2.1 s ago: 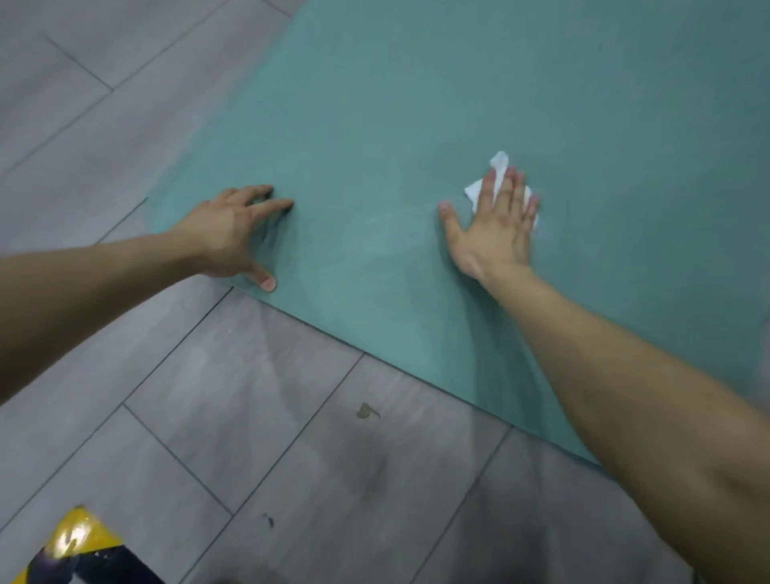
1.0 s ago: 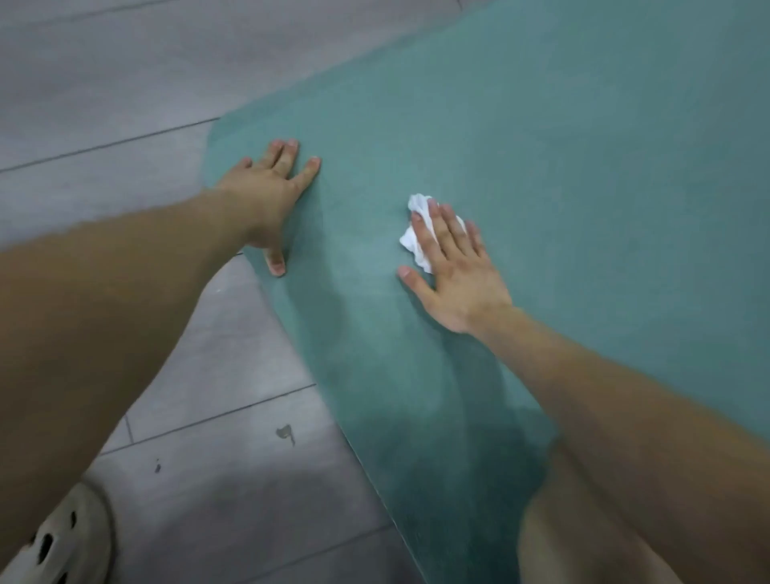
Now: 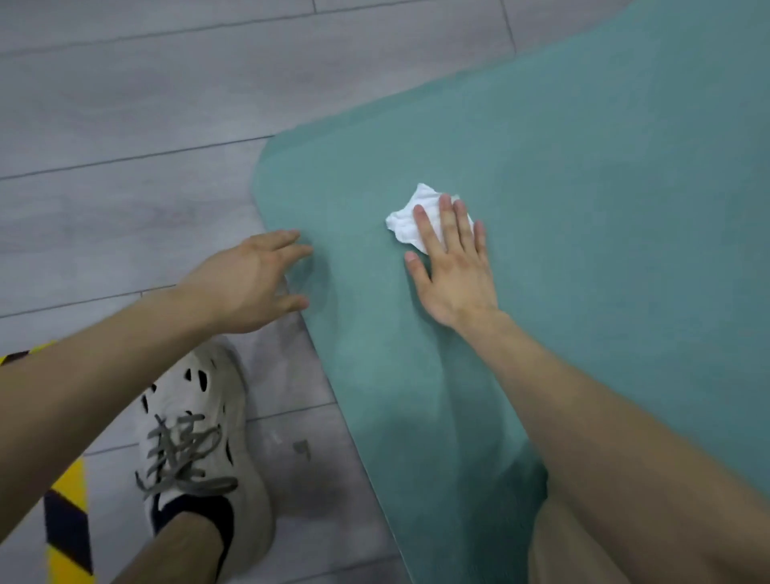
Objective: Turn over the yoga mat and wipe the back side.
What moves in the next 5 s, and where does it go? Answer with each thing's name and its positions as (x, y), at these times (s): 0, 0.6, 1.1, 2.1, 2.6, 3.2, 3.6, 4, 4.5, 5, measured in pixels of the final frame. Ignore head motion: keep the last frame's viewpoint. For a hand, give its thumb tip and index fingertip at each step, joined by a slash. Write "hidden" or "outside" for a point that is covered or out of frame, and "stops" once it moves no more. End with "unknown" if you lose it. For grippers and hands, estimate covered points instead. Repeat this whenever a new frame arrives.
white wet wipe: (423, 219) (464, 231) (371, 216) (401, 198) (334, 264) (279, 188) (294, 213) (410, 165) (423, 144) (402, 128)
left hand: (312, 303)/(315, 241) (316, 313)/(338, 264) (302, 315)/(333, 265) (285, 328)/(315, 278) (272, 355)/(311, 303) (278, 349)/(314, 303) (272, 351)/(316, 300) (226, 275)/(252, 264) (282, 215)/(278, 155) (299, 200)/(273, 168)
right hand: (411, 255)/(422, 212) (432, 264)/(455, 221) (452, 257)/(486, 221) (370, 225)/(368, 190) (319, 302)/(296, 271) (260, 215)/(246, 192) (274, 244)/(262, 215) (370, 173)/(387, 143) (379, 146)/(399, 122) (357, 128)/(384, 109)

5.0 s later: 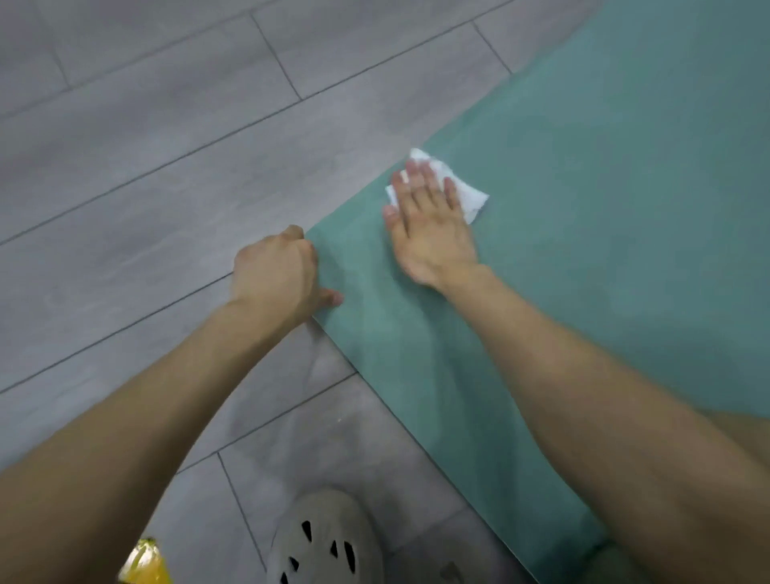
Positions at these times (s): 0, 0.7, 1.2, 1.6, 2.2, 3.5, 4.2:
white wet wipe: (436, 188) (512, 156) (502, 168) (556, 194) (591, 259) outside outside
left hand: (349, 294)/(310, 268) (340, 299)/(337, 244) (339, 296)/(335, 241) (338, 300)/(333, 248) (440, 351)/(416, 263) (570, 423)/(640, 371) (640, 503)/(769, 406)
right hand: (391, 204)/(404, 172) (475, 162)/(482, 136) (451, 178)/(472, 149) (512, 201)/(531, 170) (524, 259)/(560, 225) (768, 466)/outside outside

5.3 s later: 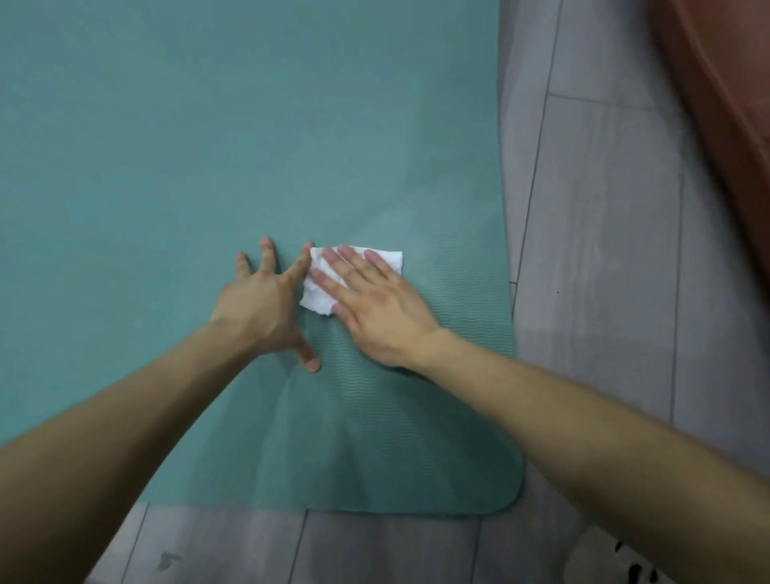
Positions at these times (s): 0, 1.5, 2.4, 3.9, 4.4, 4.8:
white wet wipe: (348, 276) (299, 235) (360, 167) (121, 249) (92, 284) (89, 278)
left hand: (328, 373)/(312, 236) (212, 330)/(221, 290) (162, 328)/(167, 295) (55, 311)/(50, 289) (30, 313)/(20, 294) (28, 315)/(19, 294)
right hand: (336, 305)/(317, 269) (281, 254)/(281, 214) (342, 179)/(358, 146) (86, 280)/(92, 240) (83, 265)/(88, 226) (54, 299)/(39, 259)

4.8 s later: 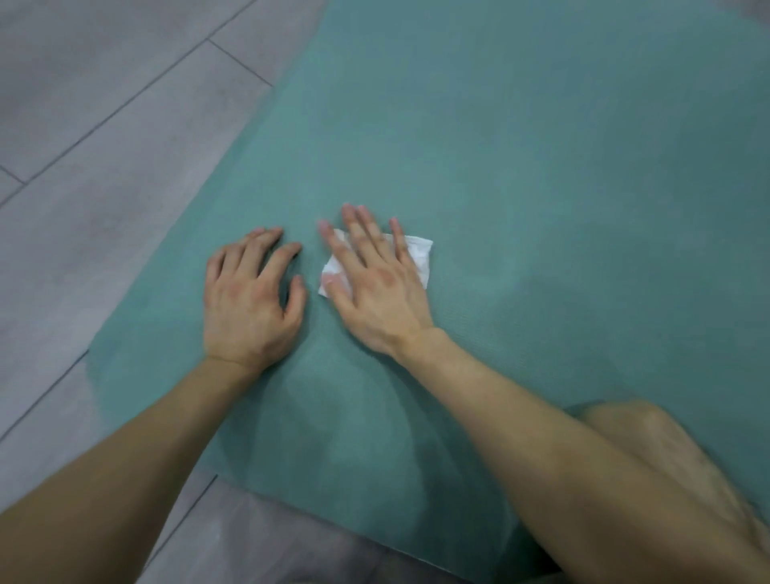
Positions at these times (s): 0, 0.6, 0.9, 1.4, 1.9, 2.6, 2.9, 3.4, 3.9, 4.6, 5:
white wet wipe: (377, 264) (491, 221) (341, 215) (368, 141) (281, 153) (332, 89) (290, 245) (306, 256) (321, 267) (339, 293) (584, 289)
left hand: (293, 273)/(289, 244) (290, 272)/(289, 245) (291, 280)/(287, 251) (269, 278)/(271, 247) (244, 271)/(238, 247) (246, 272)/(234, 264) (248, 276)/(236, 265) (249, 282)/(238, 271) (266, 274)/(257, 248) (290, 282)/(288, 251) (321, 302)/(302, 271)
right hand: (334, 270)/(331, 219) (434, 195)/(447, 160) (315, 233)/(293, 196) (308, 137)/(308, 100) (265, 146)/(261, 106) (318, 94)/(331, 61) (289, 253)/(268, 207) (254, 267)/(226, 233) (325, 265)/(296, 231) (342, 304)/(330, 261) (584, 301)/(580, 294)

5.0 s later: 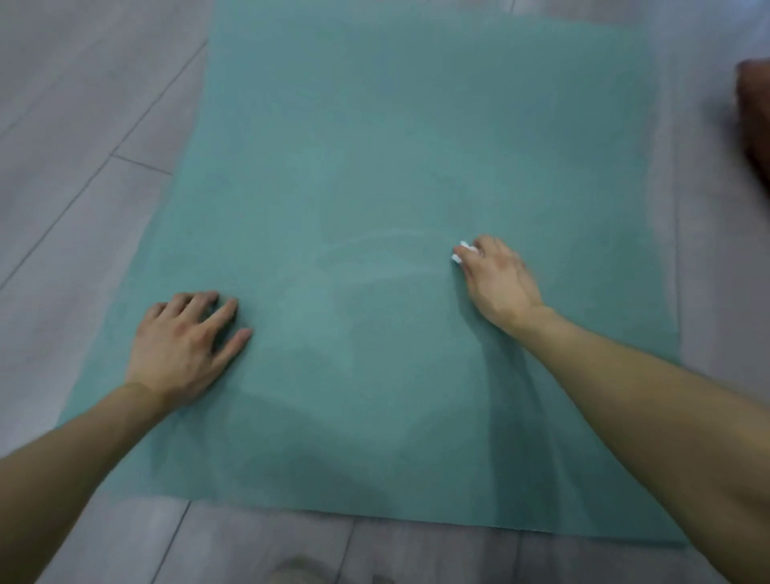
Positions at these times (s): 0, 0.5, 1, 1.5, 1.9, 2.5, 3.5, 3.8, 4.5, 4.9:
white wet wipe: (463, 252) (569, 176) (618, 133) (583, 191) (587, 121) (580, 134) (605, 133) (596, 237) (573, 214) (567, 216)
left hand: (245, 330)/(228, 311) (450, 266)/(439, 257) (586, 262)/(515, 185) (594, 258)/(510, 187) (599, 258)/(515, 184) (598, 257)/(515, 181) (600, 256)/(518, 179) (591, 260)/(515, 180) (578, 267)/(509, 183) (573, 266)/(509, 181)
right hand: (465, 261)/(464, 257) (605, 183)/(576, 139) (647, 152)/(629, 139) (594, 205)/(584, 191) (600, 123)/(584, 121) (594, 137)/(579, 131) (613, 134)/(609, 134) (603, 243)/(595, 243) (582, 221)/(577, 218) (572, 224)/(572, 220)

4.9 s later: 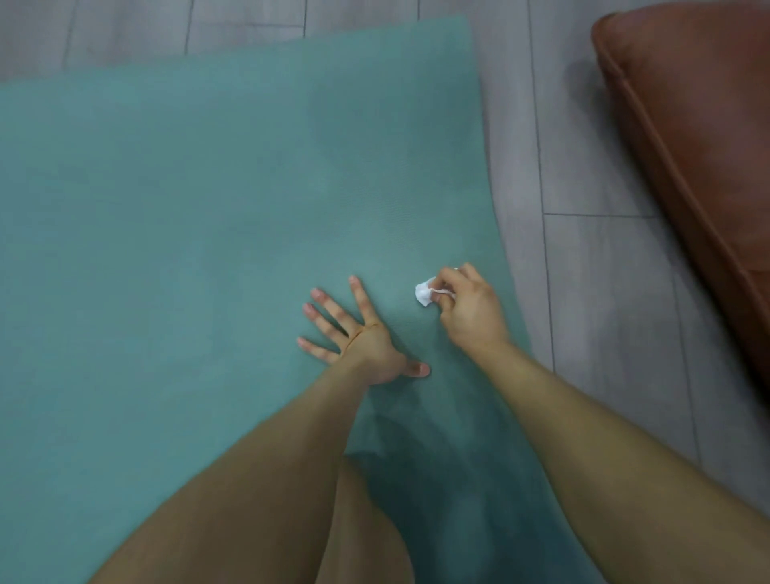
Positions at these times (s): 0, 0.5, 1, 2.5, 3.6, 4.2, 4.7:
white wet wipe: (430, 291) (389, 310) (354, 175) (330, 299) (256, 181) (223, 208) (236, 365)
left hand: (436, 375)/(348, 279) (376, 379)/(297, 281) (353, 397)/(293, 280) (351, 398)/(288, 276) (260, 415)/(191, 305) (260, 413)/(189, 305) (251, 412)/(176, 313)
right hand: (437, 300)/(435, 297) (399, 317)/(393, 315) (360, 185)/(363, 186) (344, 301)/(339, 303) (261, 175)/(259, 173) (225, 202)/(224, 201) (242, 357)/(232, 358)

